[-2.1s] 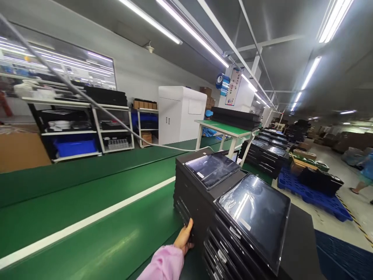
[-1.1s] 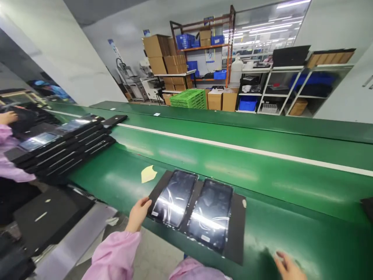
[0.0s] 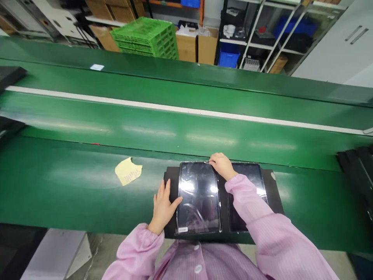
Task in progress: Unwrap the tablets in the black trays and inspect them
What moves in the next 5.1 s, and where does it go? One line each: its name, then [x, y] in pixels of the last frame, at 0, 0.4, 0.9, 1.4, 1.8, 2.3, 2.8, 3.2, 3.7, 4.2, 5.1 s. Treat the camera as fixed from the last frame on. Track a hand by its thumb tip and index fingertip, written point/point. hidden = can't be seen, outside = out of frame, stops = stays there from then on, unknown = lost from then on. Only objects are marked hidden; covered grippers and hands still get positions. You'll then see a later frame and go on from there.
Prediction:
black foam tray: [223, 201] [222, 197] [220, 198] [221, 204] [225, 195] [230, 195] [230, 193] [241, 203] [227, 193] [229, 197] [229, 197]
film-wrapped tablet: [199, 197] [199, 197] [199, 197] [199, 197] [199, 197] [199, 197] [199, 197] [199, 197] [199, 197] [199, 197] [192, 201]
film-wrapped tablet: [249, 194] [249, 194] [249, 194] [249, 194] [249, 194] [249, 194] [249, 194] [249, 194] [249, 194] [243, 197] [198, 195]
clear plastic film: [199, 194] [192, 234] [197, 197] [198, 182] [198, 196] [198, 196] [198, 196] [198, 196] [198, 196] [198, 196] hidden
clear plastic film: [249, 194] [249, 194] [249, 194] [249, 194] [249, 194] [249, 194] [250, 198] [222, 177] [258, 205] [244, 197] hidden
left hand: [179, 195]/[169, 180] [176, 205]/[178, 209] [179, 180]/[165, 164] [179, 179]/[166, 164] [230, 221]/[237, 214] [238, 228]/[236, 225] [235, 213]/[232, 213] [204, 178]/[199, 184] [230, 229]/[232, 229] [231, 225]/[232, 228] unknown
right hand: [210, 161]/[209, 163] [210, 255]/[203, 259] [212, 207]/[205, 209] [211, 198]/[207, 197] [260, 166]/[253, 162] [276, 175]/[271, 170] [290, 199]/[285, 193] [290, 205]/[282, 202] [254, 215]/[254, 216] [260, 196]/[263, 189] [209, 200]/[217, 192]

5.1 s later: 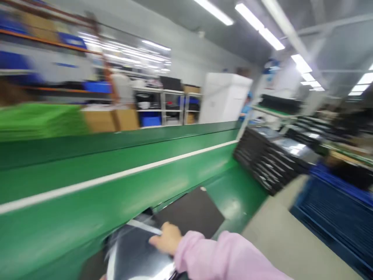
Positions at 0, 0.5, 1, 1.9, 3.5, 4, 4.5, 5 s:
film-wrapped tablet: [134, 261] [150, 247] [168, 231] [175, 236] hidden [169, 202] [175, 214] [176, 216]
film-wrapped tablet: [143, 250] [153, 240] [166, 227] [174, 232] hidden [172, 204] [179, 214] [180, 217]

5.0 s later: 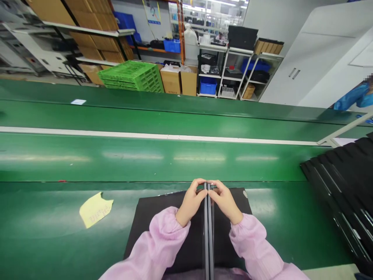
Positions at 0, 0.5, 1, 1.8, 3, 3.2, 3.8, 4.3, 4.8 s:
film-wrapped tablet: [206, 229] [205, 230] [205, 232] [207, 243] [212, 225] [214, 225] [231, 229] [214, 222] outside
film-wrapped tablet: [210, 229] [210, 230] [210, 232] [211, 243] [218, 226] [220, 225] [236, 229] [220, 223] outside
left hand: [205, 190]/[206, 182] [205, 191]/[206, 183] [206, 197]/[206, 183] [200, 243]/[201, 216] [205, 177]/[214, 175] [206, 178]/[215, 176] [215, 182]/[222, 180] [209, 210]/[210, 191] [223, 246]/[224, 200]
right hand: [208, 191]/[206, 184] [208, 192]/[206, 184] [208, 198]/[206, 183] [217, 249]/[214, 222] [214, 178]/[209, 174] [213, 179]/[210, 175] unknown

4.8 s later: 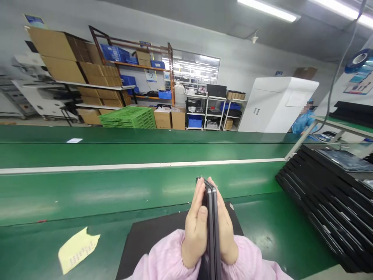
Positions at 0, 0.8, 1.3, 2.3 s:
film-wrapped tablet: [210, 226] outside [212, 227] [203, 234]
film-wrapped tablet: [216, 226] outside [217, 236] [207, 238]
right hand: [215, 200]/[210, 181] [217, 236]/[204, 255] [240, 194]/[226, 196] unknown

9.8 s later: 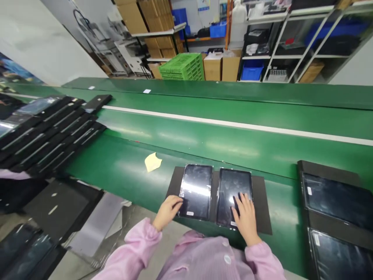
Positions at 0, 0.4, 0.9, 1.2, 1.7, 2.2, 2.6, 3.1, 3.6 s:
clear plastic film: [196, 191] [193, 191] [189, 182] [175, 177] [161, 212] [193, 190] [199, 188] stops
clear plastic film: [234, 198] [233, 198] [233, 198] [233, 198] [233, 198] [233, 198] [234, 196] [220, 176] [234, 195]
left hand: [181, 203]/[184, 202] [184, 217]/[187, 216] [170, 191]/[172, 194] [157, 186]/[158, 191] [176, 222]/[183, 215] [201, 180]/[200, 170] [225, 234]/[224, 231] [200, 175]/[198, 180] [212, 222]/[218, 220]
right hand: [234, 207]/[235, 198] [228, 204]/[231, 196] [227, 203]/[229, 196] [217, 204]/[216, 198] [170, 222]/[169, 222] [246, 219]/[252, 215] [266, 233]/[270, 232] [262, 211]/[261, 209] [230, 201]/[225, 198]

